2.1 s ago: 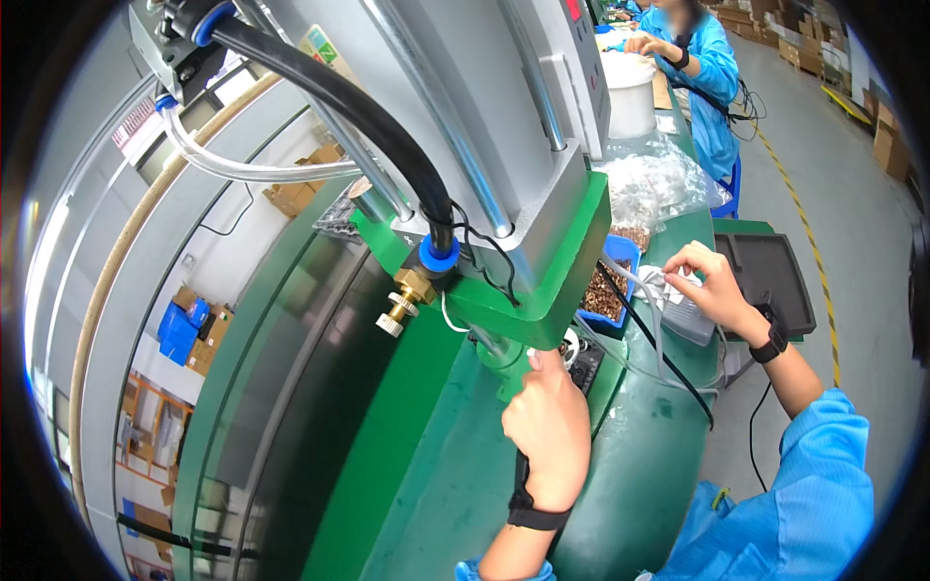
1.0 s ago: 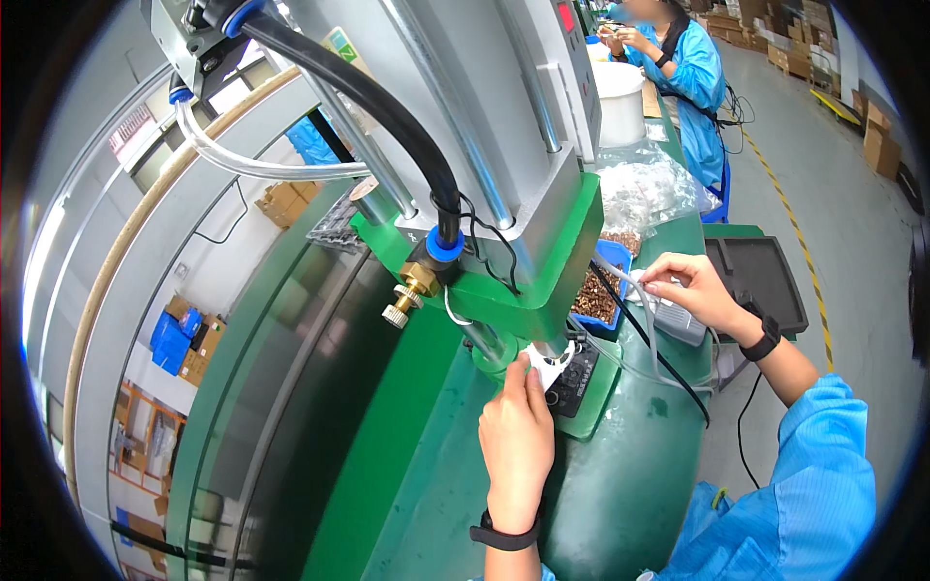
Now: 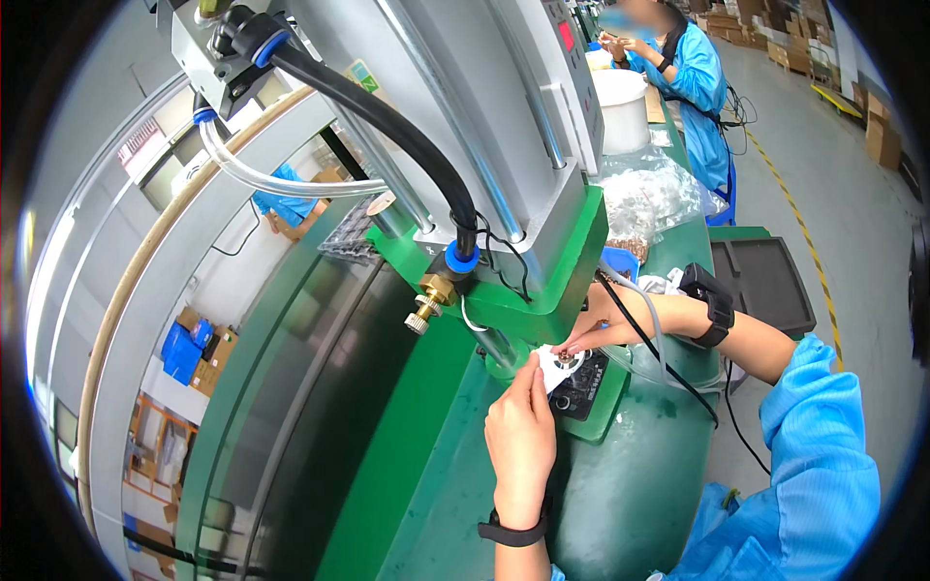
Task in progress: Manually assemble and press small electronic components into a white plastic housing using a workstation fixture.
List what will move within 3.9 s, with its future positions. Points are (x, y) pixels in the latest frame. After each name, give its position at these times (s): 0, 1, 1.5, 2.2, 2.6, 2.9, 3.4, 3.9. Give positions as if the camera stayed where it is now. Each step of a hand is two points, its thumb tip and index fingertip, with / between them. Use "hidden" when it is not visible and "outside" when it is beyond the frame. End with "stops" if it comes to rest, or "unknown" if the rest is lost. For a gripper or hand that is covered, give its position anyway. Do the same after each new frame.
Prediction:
white plastic housing: (558, 363) (556, 365) (555, 359) (555, 359) (554, 360) (555, 360) (557, 357) (520, 344)
left hand: (535, 375)/(533, 361) (537, 378)/(532, 363) (536, 377)/(529, 361) (538, 376)/(530, 359) (539, 374)/(530, 359) (536, 373)/(528, 358) (526, 370)/(526, 355) (497, 352)/(515, 332)
right hand: (576, 355)/(563, 348) (673, 249)/(673, 238) (651, 298)/(647, 282) (653, 277)/(640, 263) (669, 296)/(667, 255) (664, 292)/(669, 259) (599, 317)/(602, 302) (594, 300)/(582, 279)

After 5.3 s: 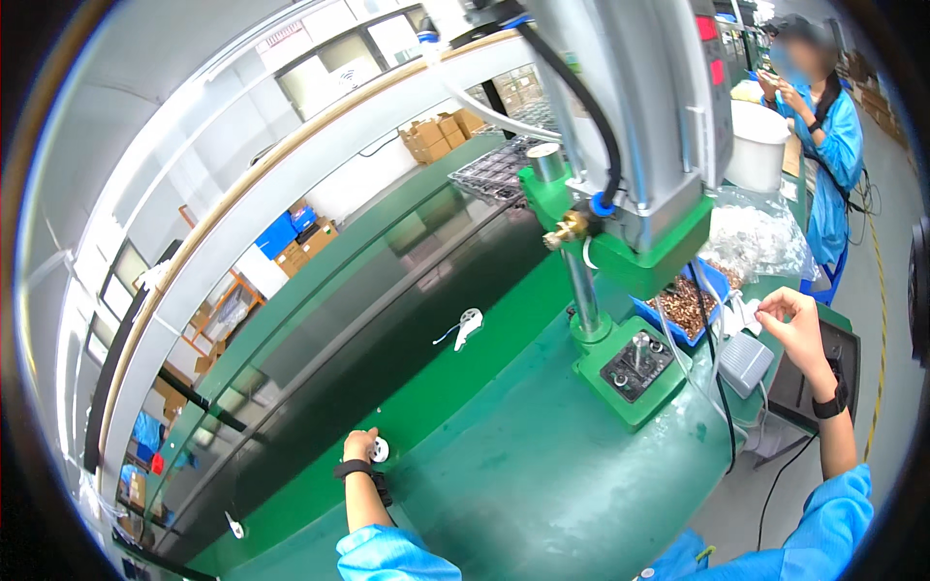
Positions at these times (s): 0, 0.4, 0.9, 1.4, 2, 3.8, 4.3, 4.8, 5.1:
white plastic housing: (378, 449) (556, 354) (655, 321) (649, 324) (643, 329) (637, 343) stops
left hand: (378, 427)/(374, 444) (499, 329)/(499, 338) (613, 329)/(597, 330) (621, 333)/(602, 331) (619, 335)/(600, 335) (603, 342)/(604, 352) (608, 341)/(610, 350) (606, 344)/(606, 352) (605, 345)/(602, 351)
right hand: (761, 316)/(764, 312) (758, 339)/(760, 330) (763, 345)/(765, 336) (760, 342)/(761, 334) (768, 347)/(768, 339) (717, 310)/(715, 303) (647, 340)/(642, 336) (703, 310)/(694, 288) (736, 317)/(736, 297)

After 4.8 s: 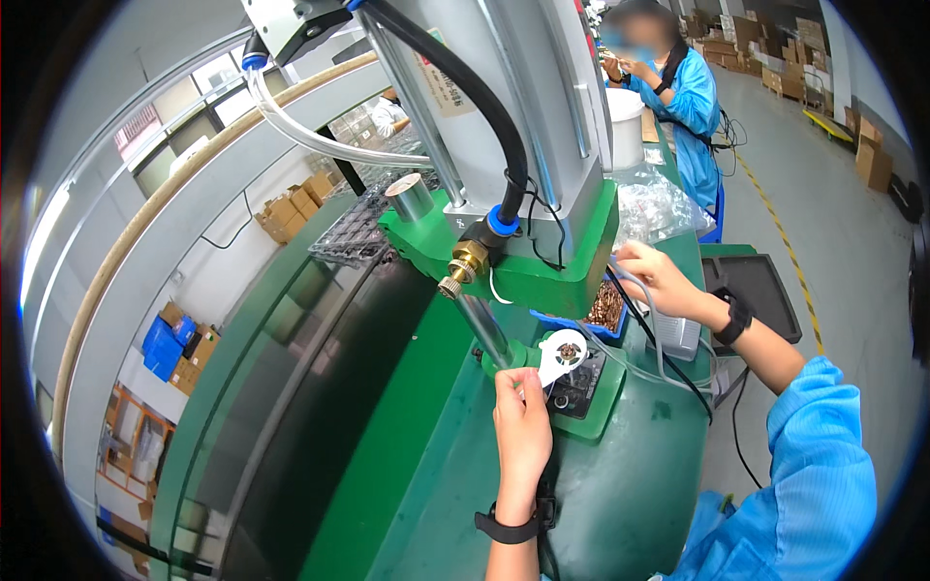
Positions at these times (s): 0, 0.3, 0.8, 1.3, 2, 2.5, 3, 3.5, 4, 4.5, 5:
white plastic housing: (561, 354) (557, 354) (550, 363) (552, 353) (585, 318) (406, 388) (396, 397) stops
white plastic housing: hidden hidden (299, 566) (299, 566) (299, 566) (299, 566) (328, 524) (589, 354) (591, 340) stops
left hand: (530, 373)/(533, 380) (530, 374)/(527, 381) (529, 372)/(524, 379) (526, 372)/(525, 383) (534, 341)/(547, 331) (370, 417)/(374, 408) (332, 525)/(320, 523) (543, 366)/(528, 344) (544, 359)/(532, 339) stops
right hand: (617, 298)/(599, 280) (650, 290)/(643, 272) (603, 316)/(603, 302) (609, 317)/(604, 303) (607, 298)/(607, 292) (603, 288)/(597, 279) (612, 290)/(609, 272) (642, 294)/(641, 284) (651, 307)/(653, 300) (666, 308)/(668, 301) (662, 292)/(663, 288)

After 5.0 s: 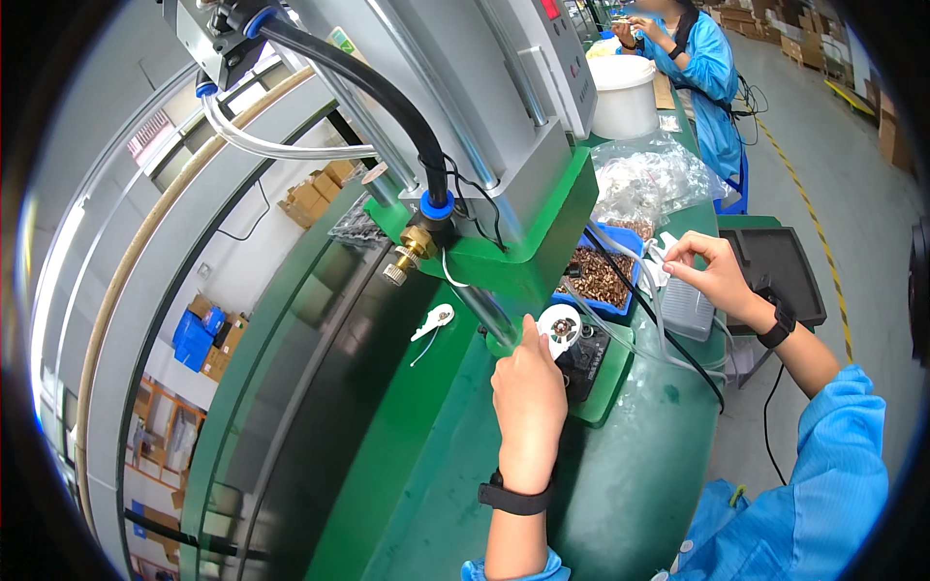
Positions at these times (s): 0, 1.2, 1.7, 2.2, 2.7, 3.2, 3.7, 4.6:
white plastic housing: (558, 328) (554, 338) (549, 338) (535, 345) (537, 342) (532, 333) (547, 340) (469, 340)
left hand: (546, 340)/(531, 327) (558, 364)/(536, 339) (551, 364)/(541, 344) (552, 361)/(541, 335) (549, 364)/(544, 341) (550, 367)/(543, 348) (551, 361)/(537, 341) (496, 327)/(510, 311)
right hand: (671, 270)/(672, 266) (659, 290)/(658, 288) (620, 286)/(615, 276) (574, 332)/(567, 330) (595, 315)/(571, 301) (666, 278)/(658, 265) (632, 296)/(632, 282) (607, 279)/(600, 270)

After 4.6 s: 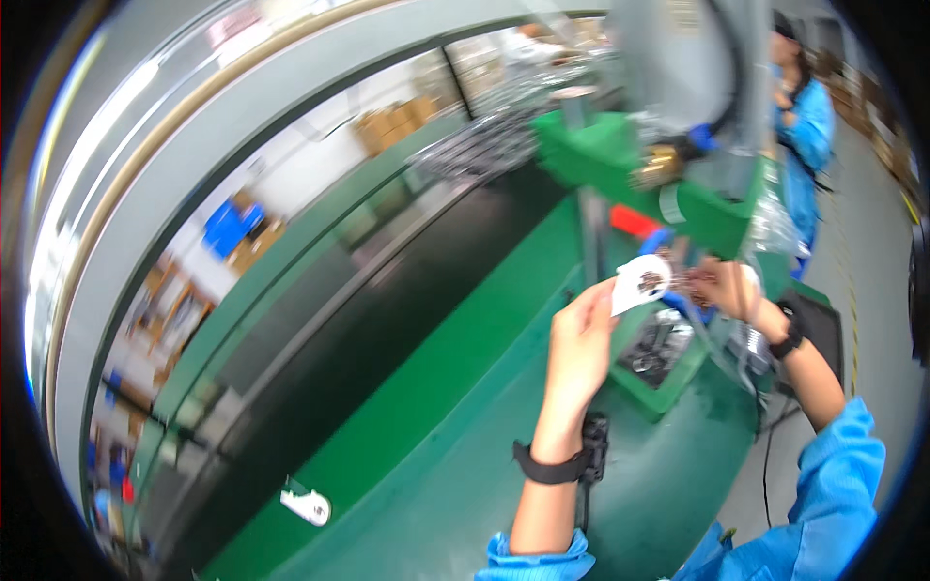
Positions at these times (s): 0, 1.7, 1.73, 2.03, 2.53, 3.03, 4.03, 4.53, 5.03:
white plastic housing: (641, 282) (566, 297) (566, 297) (566, 297) (566, 297) (566, 297) (566, 297) (566, 297) hidden
white plastic housing: (308, 507) (697, 300) (697, 300) (693, 303) (682, 311) (673, 315) (664, 317) (669, 318) (657, 321)
left hand: (609, 290)/(619, 280) (647, 314)/(635, 317) (647, 314)/(634, 317) (651, 321)/(639, 325) (653, 323)/(638, 328) (645, 325)/(635, 330) (641, 323)/(636, 327) (641, 324)/(638, 329) (637, 330)/(629, 341)
right hand: (696, 286)/(692, 275) (761, 310)/(762, 305) (758, 309)/(759, 303) (748, 298)/(748, 292) (748, 298)/(747, 295) (736, 318)/(739, 311) (697, 300)/(693, 289) (684, 314)/(671, 295) (745, 294)/(745, 270)

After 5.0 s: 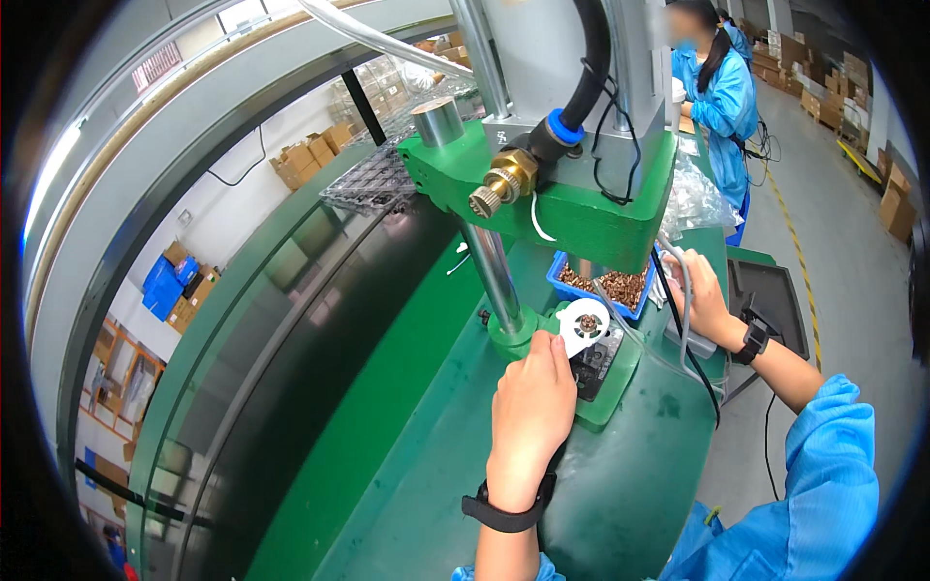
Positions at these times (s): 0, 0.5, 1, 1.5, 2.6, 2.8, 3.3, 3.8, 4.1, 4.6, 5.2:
white plastic housing: (581, 325) (578, 326) (580, 318) (474, 311) (373, 359) stops
white plastic housing: hidden hidden (289, 570) (289, 570) (311, 532) (348, 455) (615, 302) (611, 310) (618, 305) (615, 305) (599, 311)
left hand: (558, 340)/(553, 352) (564, 339)/(557, 350) (558, 324)/(560, 331) (420, 346)/(426, 349) (324, 531)/(301, 524) (367, 456)/(344, 439) (554, 307)/(547, 308) (567, 318)/(554, 325) (573, 312)/(558, 320) (567, 313)/(546, 304) (567, 315)/(560, 316)
right hand: (676, 277)/(672, 253) (647, 274)/(645, 262) (621, 290)/(621, 280) (631, 274)/(629, 267) (642, 291)/(645, 281) (648, 299)/(654, 292) (681, 313)/(685, 307) (673, 318)/(675, 312) (669, 317)/(669, 310) stops

